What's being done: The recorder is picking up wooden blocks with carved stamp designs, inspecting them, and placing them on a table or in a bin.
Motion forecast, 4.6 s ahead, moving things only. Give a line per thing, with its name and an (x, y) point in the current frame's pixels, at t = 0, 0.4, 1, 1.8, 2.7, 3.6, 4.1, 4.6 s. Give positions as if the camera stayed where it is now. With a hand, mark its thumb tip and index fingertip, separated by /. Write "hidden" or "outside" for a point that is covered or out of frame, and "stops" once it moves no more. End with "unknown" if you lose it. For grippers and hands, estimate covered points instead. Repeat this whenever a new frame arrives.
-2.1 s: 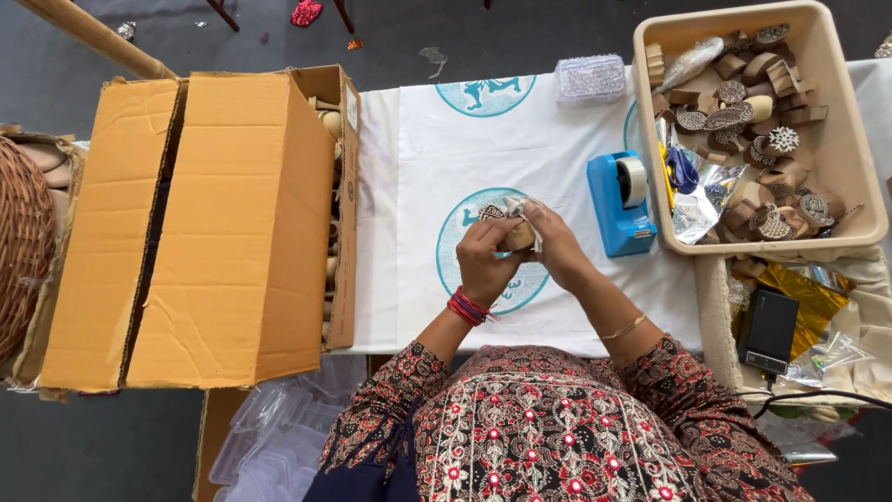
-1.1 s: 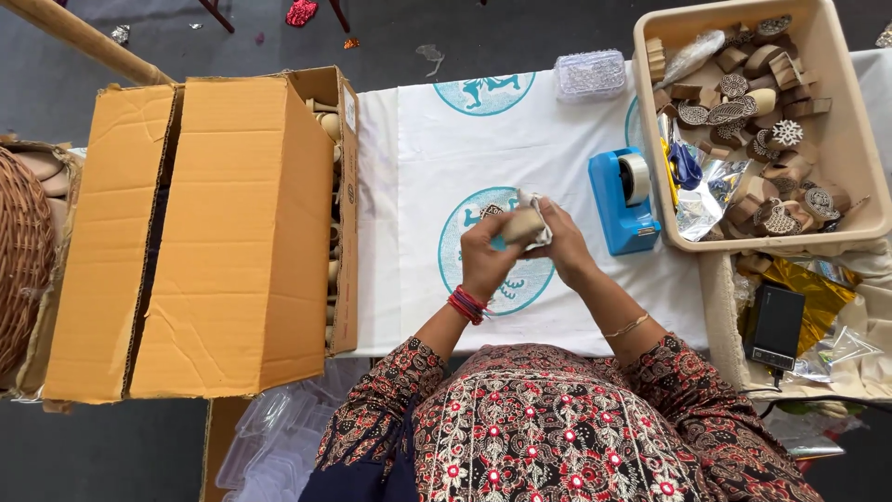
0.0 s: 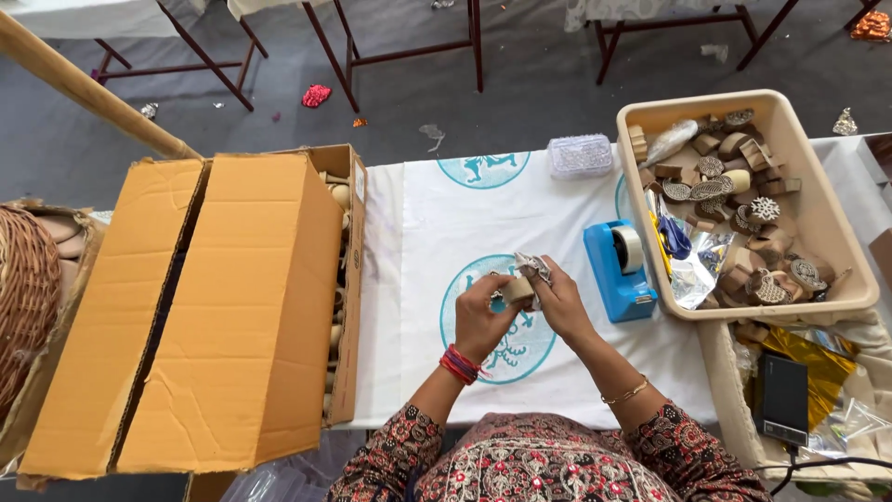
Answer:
leaf-shaped carved wooden stamp block: (516, 290) (514, 293) (506, 282) (493, 291) (499, 284) (535, 270) (529, 286) (529, 286)
small white wiping cloth: (534, 269) (523, 273) (520, 287) (506, 284) (500, 283) (540, 288) (532, 296) (530, 309)
left hand: (520, 300)/(515, 280) (524, 304)/(518, 283) (503, 282)/(503, 269) (478, 271)/(499, 265) (484, 270)/(504, 265) (508, 303)/(498, 285) unknown
right hand: (529, 269)/(521, 267) (524, 273)/(517, 276) (524, 291)/(518, 268) (513, 295)/(501, 277) (507, 294)/(497, 277) (523, 292)/(536, 261) (519, 302)/(532, 253) (515, 296)/(521, 283)

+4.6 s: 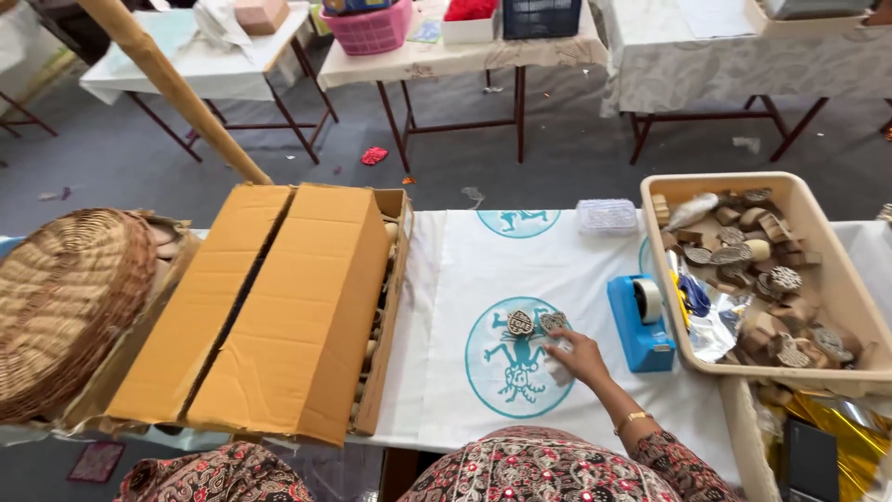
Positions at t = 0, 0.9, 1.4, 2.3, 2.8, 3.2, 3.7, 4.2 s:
round carved wooden stamp block: (520, 322) (515, 336) (512, 344) (514, 331) (513, 326) (516, 330) (522, 332) (522, 342)
small white wiping cloth: (559, 363) (534, 354) (518, 349) (531, 324) (525, 333) (531, 329) (539, 335) (532, 333)
right hand: (545, 348)/(551, 336) (526, 355)/(515, 328) (515, 358)/(513, 337) (526, 341)/(521, 310) (526, 353)/(521, 323) (528, 348)/(523, 315) (532, 339)/(535, 305) (534, 316)/(516, 324)

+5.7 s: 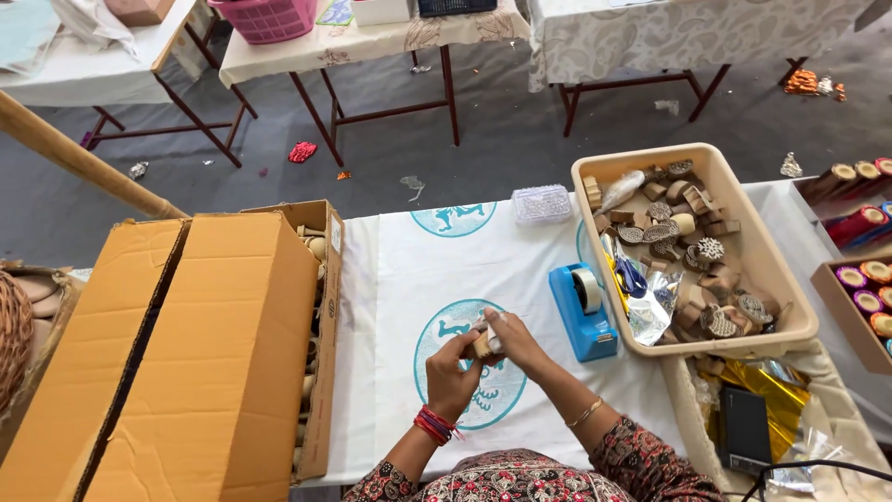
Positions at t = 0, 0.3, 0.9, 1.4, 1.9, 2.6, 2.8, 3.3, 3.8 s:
round carved wooden stamp block: (482, 344) (461, 344) (471, 367) (451, 355) (456, 355) (477, 351) (464, 339) (465, 344) (458, 338)
small white wiping cloth: (492, 336) (480, 358) (488, 366) (464, 339) (462, 343) (492, 341) (489, 338) (487, 354) (553, 334)
left hand: (483, 353)/(479, 333) (469, 347)/(461, 331) (473, 375)/(470, 353) (464, 353)/(455, 339) (460, 357)/(459, 340) (485, 360)/(482, 343) (473, 346)/(465, 329) (460, 337)/(469, 337) (465, 335)/(449, 320)
right hand: (488, 309)/(476, 332) (481, 330)/(464, 328) (462, 331)/(461, 351) (458, 337)/(451, 333) (457, 338)/(452, 327) (489, 314)/(474, 333) (492, 309)/(476, 323) (474, 345)/(475, 323) (555, 339)/(553, 313)

